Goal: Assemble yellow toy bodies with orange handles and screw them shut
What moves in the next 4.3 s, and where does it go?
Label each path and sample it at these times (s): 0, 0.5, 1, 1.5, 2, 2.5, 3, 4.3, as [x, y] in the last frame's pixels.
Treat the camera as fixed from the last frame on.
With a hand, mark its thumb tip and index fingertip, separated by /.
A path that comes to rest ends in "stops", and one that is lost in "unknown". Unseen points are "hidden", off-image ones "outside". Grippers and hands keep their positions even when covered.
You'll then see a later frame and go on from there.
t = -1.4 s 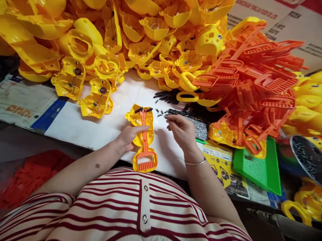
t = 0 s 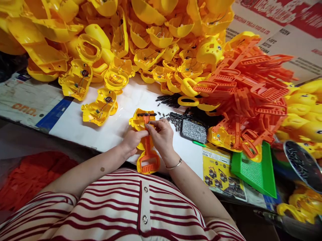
yellow toy half with orange handle: [146, 141] [144, 139] [148, 136] [152, 137] [153, 140] [154, 140] [151, 140] [139, 124]
small black pin: [148, 123] [144, 119] [150, 116] [154, 117] [160, 114] [160, 116] [159, 115] hidden
left hand: [152, 131]/[151, 124] [151, 129]/[149, 120] [155, 128]/[145, 111] [161, 132]/[145, 111] [162, 134]/[161, 126] [163, 135]/[162, 127] [158, 132]/[158, 125] [133, 114]/[140, 108]
right hand: [148, 122]/[148, 122] [145, 123]/[142, 123] [149, 113]/[153, 117] [149, 114]/[156, 121] [160, 112]/[159, 108] [157, 115]/[158, 115] [161, 118]/[156, 112] [187, 96]/[180, 89]

